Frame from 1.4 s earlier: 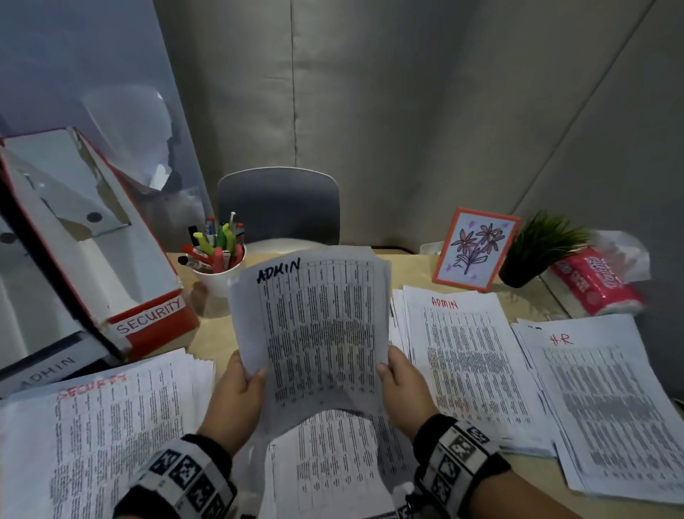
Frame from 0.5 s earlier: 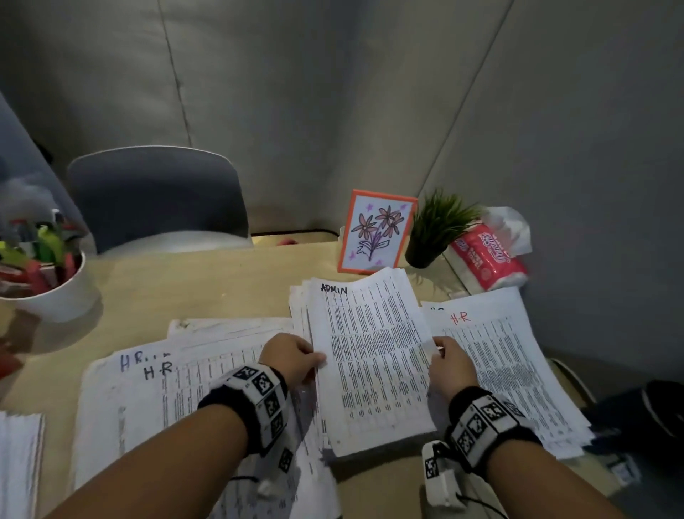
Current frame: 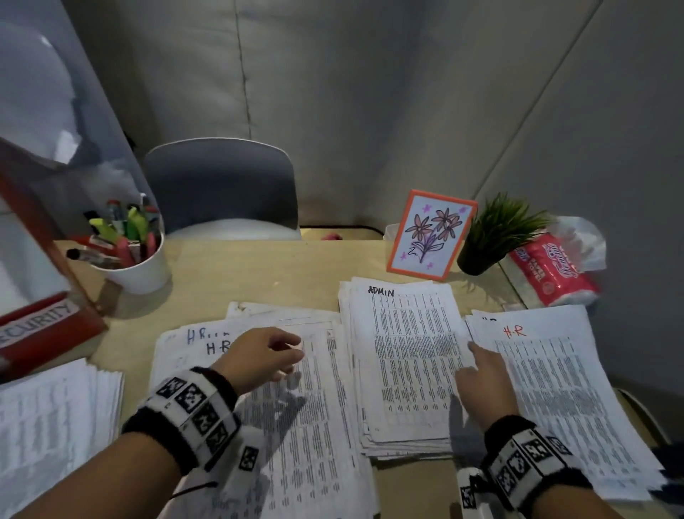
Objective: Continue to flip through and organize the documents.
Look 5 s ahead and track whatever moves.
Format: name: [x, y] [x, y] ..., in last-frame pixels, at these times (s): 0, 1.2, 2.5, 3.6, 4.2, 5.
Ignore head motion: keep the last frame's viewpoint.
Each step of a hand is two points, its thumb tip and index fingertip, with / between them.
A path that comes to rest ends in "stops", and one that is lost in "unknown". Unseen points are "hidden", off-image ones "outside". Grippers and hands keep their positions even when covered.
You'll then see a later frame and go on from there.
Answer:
sheets marked H.R in black: [289, 428] outside [250, 445] outside outside outside
left hand: [301, 350]/[300, 341] [173, 409]/[164, 439] [159, 401]/[150, 402] [142, 493]/[173, 462] [201, 434]/[162, 436] [157, 450]/[169, 454]
right hand: [463, 372]/[466, 347] [315, 418]/[310, 416] [386, 402]/[376, 393] [322, 439]/[321, 446] [321, 452]/[320, 457] [335, 428]/[331, 432]

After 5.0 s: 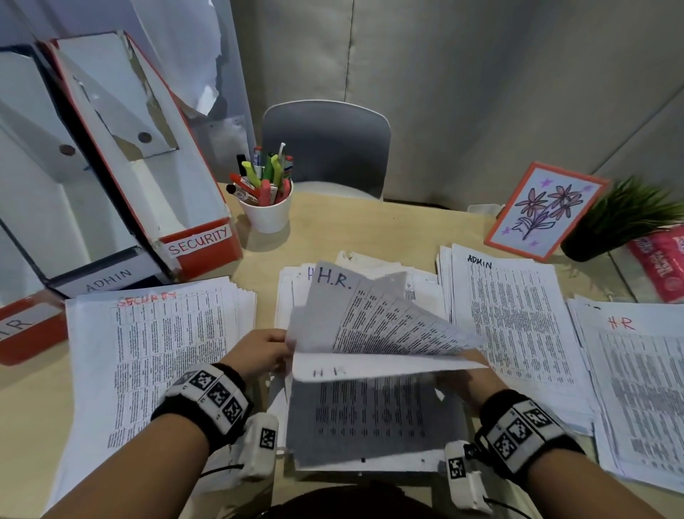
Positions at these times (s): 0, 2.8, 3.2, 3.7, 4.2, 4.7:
sheets marked H.R in black: [369, 396] hidden hidden [643, 376] stops
sheets marked H.R. in blue: hidden [361, 341] [361, 341] [361, 341] [361, 341] [354, 358]

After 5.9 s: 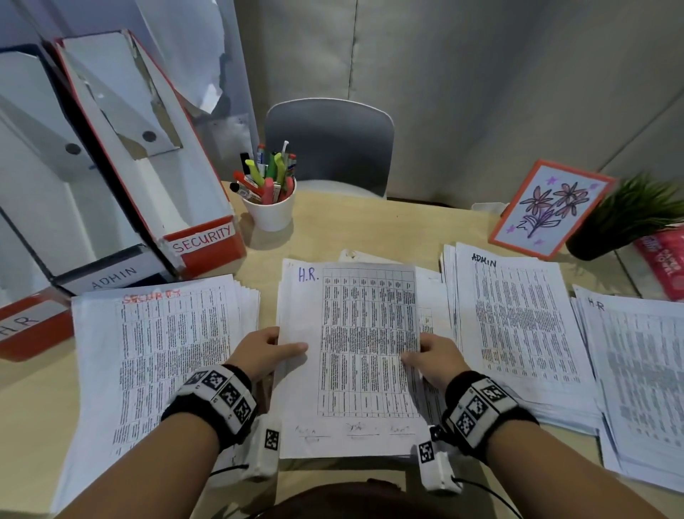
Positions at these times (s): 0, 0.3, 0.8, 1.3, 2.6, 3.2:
sheets marked H.R. in blue: [355, 353] [352, 358] [356, 398] [360, 410] [356, 382] [365, 367]
left hand: [309, 345]/[300, 345] [294, 362]/[301, 360] [274, 358]/[292, 330] [277, 350]/[273, 335] [289, 371]/[289, 354] [321, 350]/[322, 337]
right hand: [402, 354]/[401, 352] [396, 363]/[404, 342] [400, 372]/[404, 362] [418, 366]/[412, 363] [399, 372]/[403, 372] [405, 341]/[420, 331]

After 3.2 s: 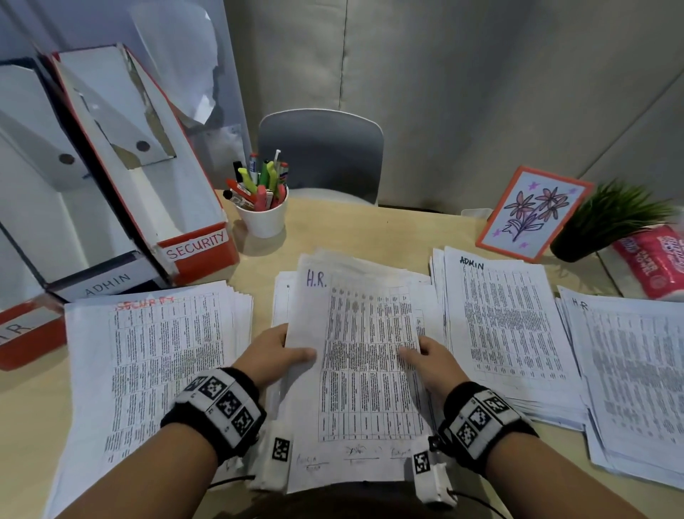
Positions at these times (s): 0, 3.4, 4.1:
sheets marked H.R. in blue: [358, 369] [637, 376] [637, 376]
left hand: [314, 352]/[315, 339] [277, 354]/[269, 346] [299, 351]/[272, 340]
right hand: [396, 343]/[410, 333] [540, 336]/[528, 321] [411, 355]/[434, 348]

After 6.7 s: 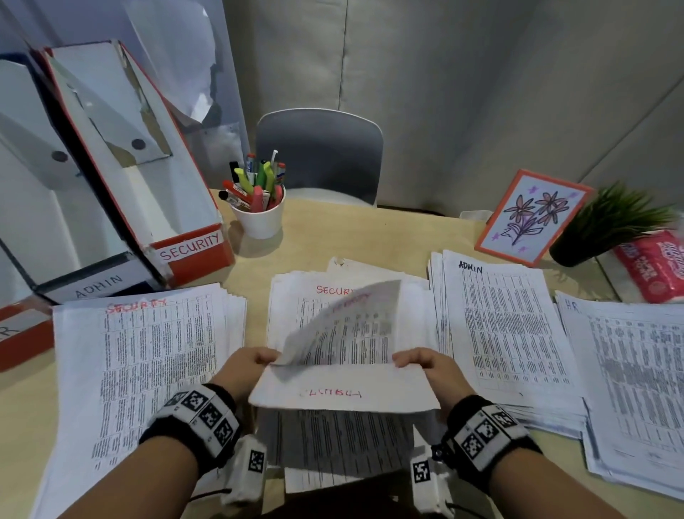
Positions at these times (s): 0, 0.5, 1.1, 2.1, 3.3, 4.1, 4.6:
sheets with small red SECURITY heading: [347, 401] [352, 414] [360, 417] [349, 374] [267, 328] [136, 399] [136, 399]
left hand: [285, 374]/[293, 371] [255, 370]/[281, 358] [279, 370]/[293, 355] [295, 368]/[302, 355] [202, 332]/[197, 323] [88, 382]/[59, 364] [281, 351]/[274, 343]
right hand: [402, 379]/[398, 367] [408, 380]/[403, 380] [406, 375]/[407, 370] [401, 353]/[413, 330] [338, 340]/[335, 340] [252, 352]/[254, 336] [419, 364]/[427, 366]

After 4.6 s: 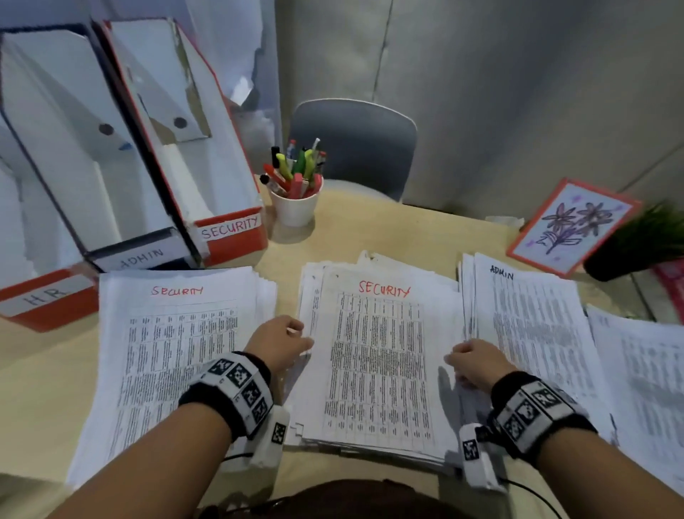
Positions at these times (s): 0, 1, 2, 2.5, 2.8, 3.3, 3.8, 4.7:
sheets with large red SECURITY heading: [379, 358] [460, 336] [369, 369] [374, 366] [374, 396] [377, 401] [378, 366] [381, 336]
left hand: [311, 338]/[303, 329] [314, 353]/[301, 342] [336, 368]/[323, 355] [325, 379]/[328, 360] [329, 375]/[346, 366] [317, 359]/[325, 344] [324, 337]/[319, 352] [331, 320]/[328, 314]
right hand: [445, 364]/[455, 367] [512, 358]/[506, 356] [420, 386]/[424, 379] [423, 385]/[426, 369] [431, 369]/[426, 363] [438, 384]/[439, 382] [441, 351]/[446, 339] [443, 322]/[446, 313]

